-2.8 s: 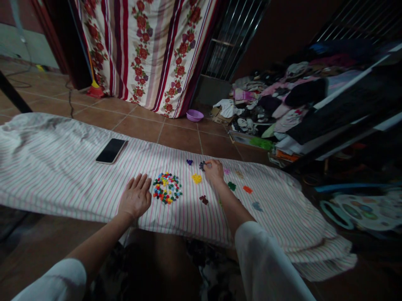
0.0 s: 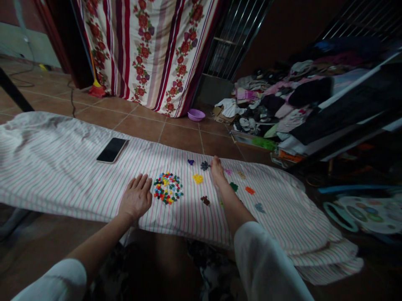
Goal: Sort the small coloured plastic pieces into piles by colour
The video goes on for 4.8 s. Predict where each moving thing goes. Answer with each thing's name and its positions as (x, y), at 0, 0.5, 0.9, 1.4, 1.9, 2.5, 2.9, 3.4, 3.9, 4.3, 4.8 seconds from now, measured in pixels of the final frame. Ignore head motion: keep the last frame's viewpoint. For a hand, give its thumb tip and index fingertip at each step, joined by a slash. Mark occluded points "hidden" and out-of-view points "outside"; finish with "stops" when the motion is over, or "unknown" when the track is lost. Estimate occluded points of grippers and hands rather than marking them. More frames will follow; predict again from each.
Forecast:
small black plastic piece: hidden hidden hidden hidden hidden hidden hidden (160, 179) (205, 192) (243, 202) (241, 203)

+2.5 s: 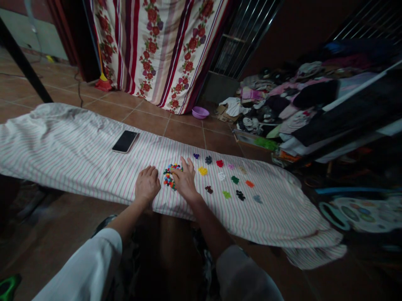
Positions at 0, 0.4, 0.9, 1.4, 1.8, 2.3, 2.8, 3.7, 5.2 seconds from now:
small black plastic piece: hidden hidden (170, 169) (210, 182) (243, 193) (241, 194) hidden hidden hidden
right hand: (175, 174)/(169, 174) (172, 173)/(168, 172) (172, 172)/(168, 171) (212, 185)/(209, 183) (247, 195)/(243, 193) (245, 197)/(241, 194) (249, 200)/(247, 196) (170, 189)/(168, 184) (185, 190)/(181, 185)

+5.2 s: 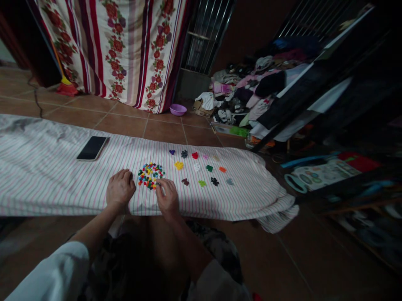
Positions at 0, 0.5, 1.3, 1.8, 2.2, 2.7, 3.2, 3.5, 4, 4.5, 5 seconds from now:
small black plastic piece: (156, 182) (216, 180) (212, 179) hidden hidden hidden hidden hidden hidden hidden hidden
small black plastic piece: hidden hidden hidden hidden hidden hidden hidden (157, 170) (194, 170) (221, 179) (217, 179)
right hand: (159, 185)/(154, 182) (219, 182)/(217, 179) (215, 181)/(212, 178) (213, 173)/(211, 168) (163, 178)/(158, 179) (153, 190)/(151, 189) (150, 187)/(148, 187) (158, 177)/(155, 177) (195, 172)/(193, 171) (224, 182)/(220, 179) (221, 183)/(216, 179)

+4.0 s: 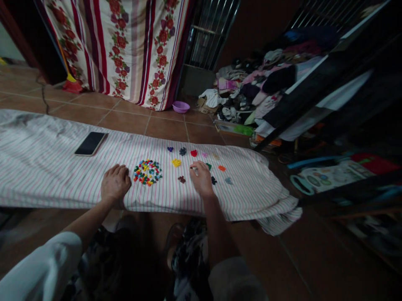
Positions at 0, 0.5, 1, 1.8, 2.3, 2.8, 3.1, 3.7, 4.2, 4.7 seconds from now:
small black plastic piece: (191, 168) (220, 178) (216, 178) hidden hidden hidden hidden hidden hidden hidden
small black plastic piece: hidden hidden hidden hidden hidden hidden hidden hidden (156, 159) (178, 159)
right hand: (192, 170)/(190, 168) (222, 181)/(219, 178) (220, 183)/(215, 177) (192, 168)/(187, 164) (159, 168)/(154, 166) (140, 170)/(136, 169) (140, 168)/(137, 169) (141, 164)/(139, 166) (157, 160)/(154, 159) (180, 161)/(177, 157)

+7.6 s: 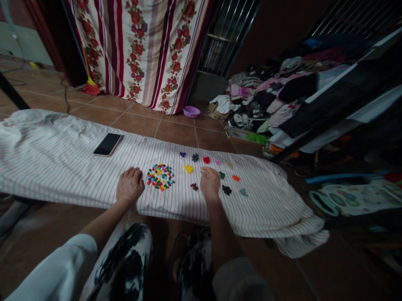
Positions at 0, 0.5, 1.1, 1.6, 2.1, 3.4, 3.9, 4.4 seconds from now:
small black plastic piece: hidden hidden hidden (168, 162) (186, 162) (226, 185) hidden hidden
right hand: (205, 173)/(200, 169) (171, 165)/(167, 162) (165, 168)/(163, 167) (168, 165)/(165, 163) (186, 163)/(184, 162) (231, 189)/(224, 184) (222, 185)/(220, 184) (224, 185)/(221, 184)

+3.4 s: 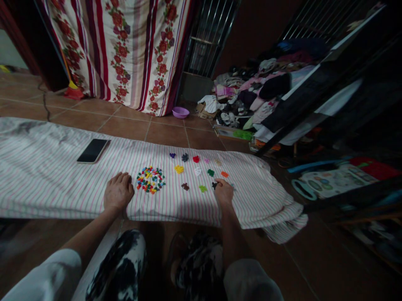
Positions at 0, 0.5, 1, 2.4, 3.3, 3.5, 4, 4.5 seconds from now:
small dark grey plastic piece: hidden hidden hidden hidden (161, 168) (161, 165) (172, 163) (189, 157)
right hand: (220, 185)/(214, 181) (212, 182)/(210, 182) (214, 182)/(211, 181) (163, 169)/(158, 169) (164, 169)/(160, 170) (164, 168)/(161, 167) (172, 166)/(171, 163) (191, 159)/(189, 157)

